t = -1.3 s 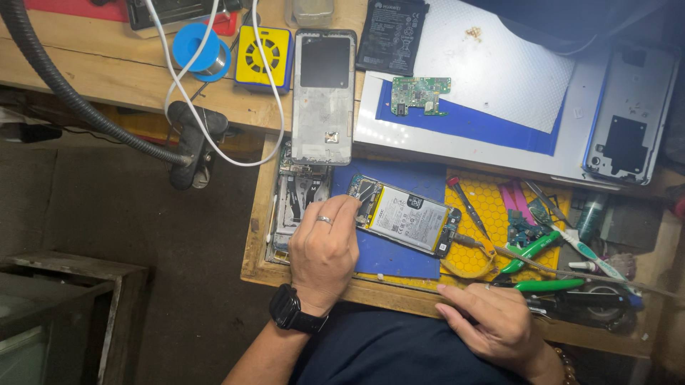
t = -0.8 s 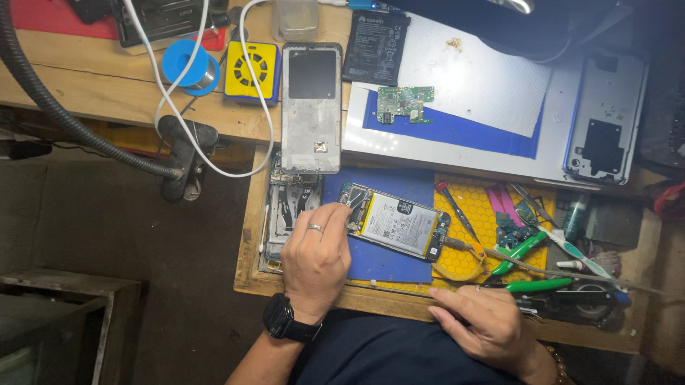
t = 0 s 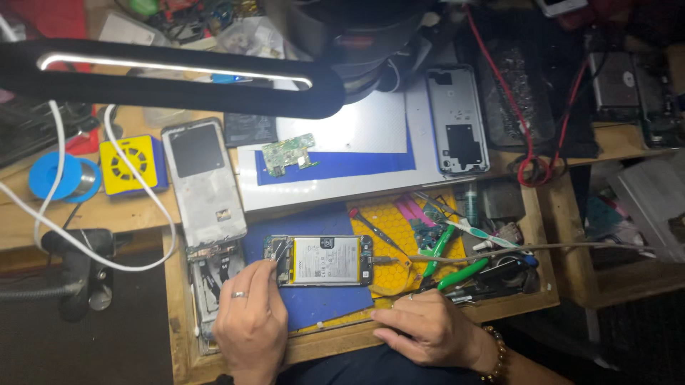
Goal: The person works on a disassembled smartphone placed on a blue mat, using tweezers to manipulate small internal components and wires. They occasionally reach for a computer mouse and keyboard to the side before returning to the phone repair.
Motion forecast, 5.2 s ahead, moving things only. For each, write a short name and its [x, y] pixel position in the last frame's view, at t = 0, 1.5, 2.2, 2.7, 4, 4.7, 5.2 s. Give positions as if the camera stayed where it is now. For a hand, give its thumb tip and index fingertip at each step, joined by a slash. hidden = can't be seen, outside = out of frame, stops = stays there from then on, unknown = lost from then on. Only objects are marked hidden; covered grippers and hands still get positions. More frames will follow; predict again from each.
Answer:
metal tweezers: [278, 255] [275, 255] [275, 254] [277, 253] [275, 253] [277, 256] [278, 270]

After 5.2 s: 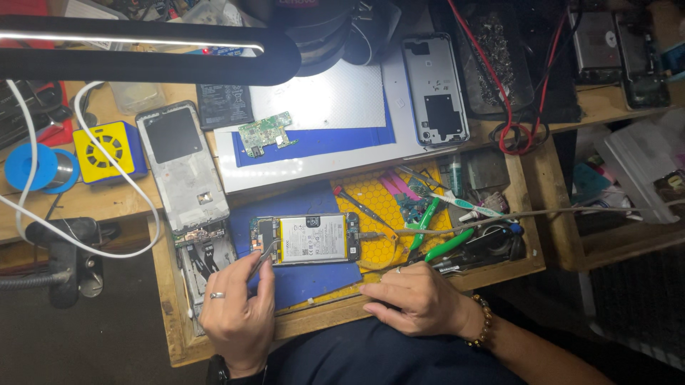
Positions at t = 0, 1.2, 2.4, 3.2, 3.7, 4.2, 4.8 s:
metal tweezers: [265, 252] [265, 249] [269, 268] [285, 272] stops
braided charging cable with yellow tag: [498, 218] [496, 218] [527, 218] stops
opened smartphone with exposed battery: [307, 238] [305, 239] [302, 240] [302, 248] [302, 247] [296, 247] [295, 247]
left hand: [264, 261]/[255, 256] [263, 257]/[254, 249] [272, 260]/[262, 260] [283, 262]/[272, 270] stops
right hand: [368, 308]/[364, 291] [384, 249]/[381, 239] [341, 241]/[337, 231] [295, 233]/[290, 225] [298, 225]/[295, 216] [311, 246]/[290, 235] [307, 241]/[289, 231]

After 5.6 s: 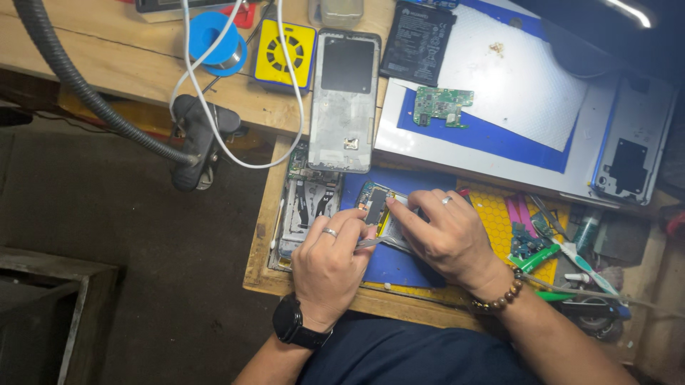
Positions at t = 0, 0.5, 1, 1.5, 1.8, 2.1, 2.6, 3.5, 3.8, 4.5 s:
metal tweezers: [368, 243] [346, 237] [319, 221] [323, 231] [318, 229] [317, 230] [319, 230] [311, 227] [312, 228] [324, 231]
braided charging cable with yellow tag: [589, 293] [589, 293] [589, 293] [615, 298] [625, 299] [650, 308] [649, 307] [661, 332] [627, 355] [644, 367]
opened smartphone with exposed battery: [395, 222] [401, 224] [370, 212] [378, 217] [370, 215] [368, 217] [370, 218] [359, 217] [361, 218] [371, 220]
left hand: [370, 237]/[362, 233] [358, 231]/[349, 228] [335, 217]/[323, 213] [352, 231]/[333, 199] [348, 234]/[327, 197] [342, 234]/[323, 200] [342, 236]/[325, 199] [332, 233]/[314, 192] [335, 233]/[315, 193] [347, 234]/[330, 196]
right hand: [404, 223]/[390, 201] [510, 237]/[524, 217] outside outside outside outside outside outside outside outside

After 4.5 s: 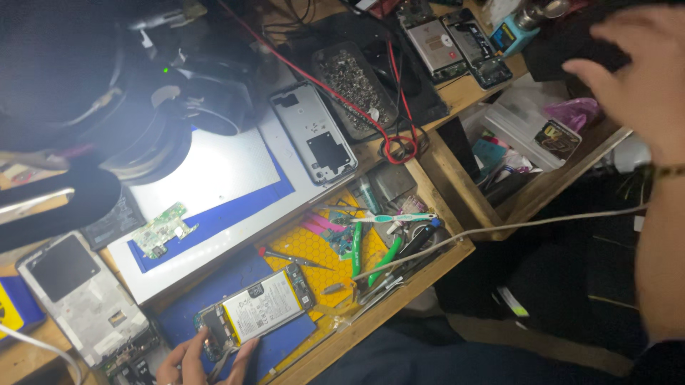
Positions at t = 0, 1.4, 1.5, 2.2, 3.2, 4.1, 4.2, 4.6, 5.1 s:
metal tweezers: [223, 358] [228, 351] [228, 349] [230, 349] [235, 342] [242, 342] [247, 339] [247, 340] [247, 345]
braided charging cable with yellow tag: [508, 226] [432, 231] [438, 234] [407, 232] [377, 252] [418, 228] [416, 224] [401, 204] [430, 201]
left hand: [248, 338]/[202, 328] [259, 342]/[206, 323] [259, 342]/[206, 323] [263, 342]/[205, 321] [264, 336]/[205, 322] [264, 335]/[204, 308] [264, 336]/[211, 306] [263, 336]/[215, 310] [268, 331]/[218, 308]
right hand: [576, 73]/[604, 45] [436, 232]/[436, 206] [444, 235]/[444, 208] [412, 250]/[408, 224] [384, 260]/[376, 243] [325, 263]/[319, 250] [319, 259]/[317, 243] [289, 248]/[285, 240] [292, 245]/[298, 229]

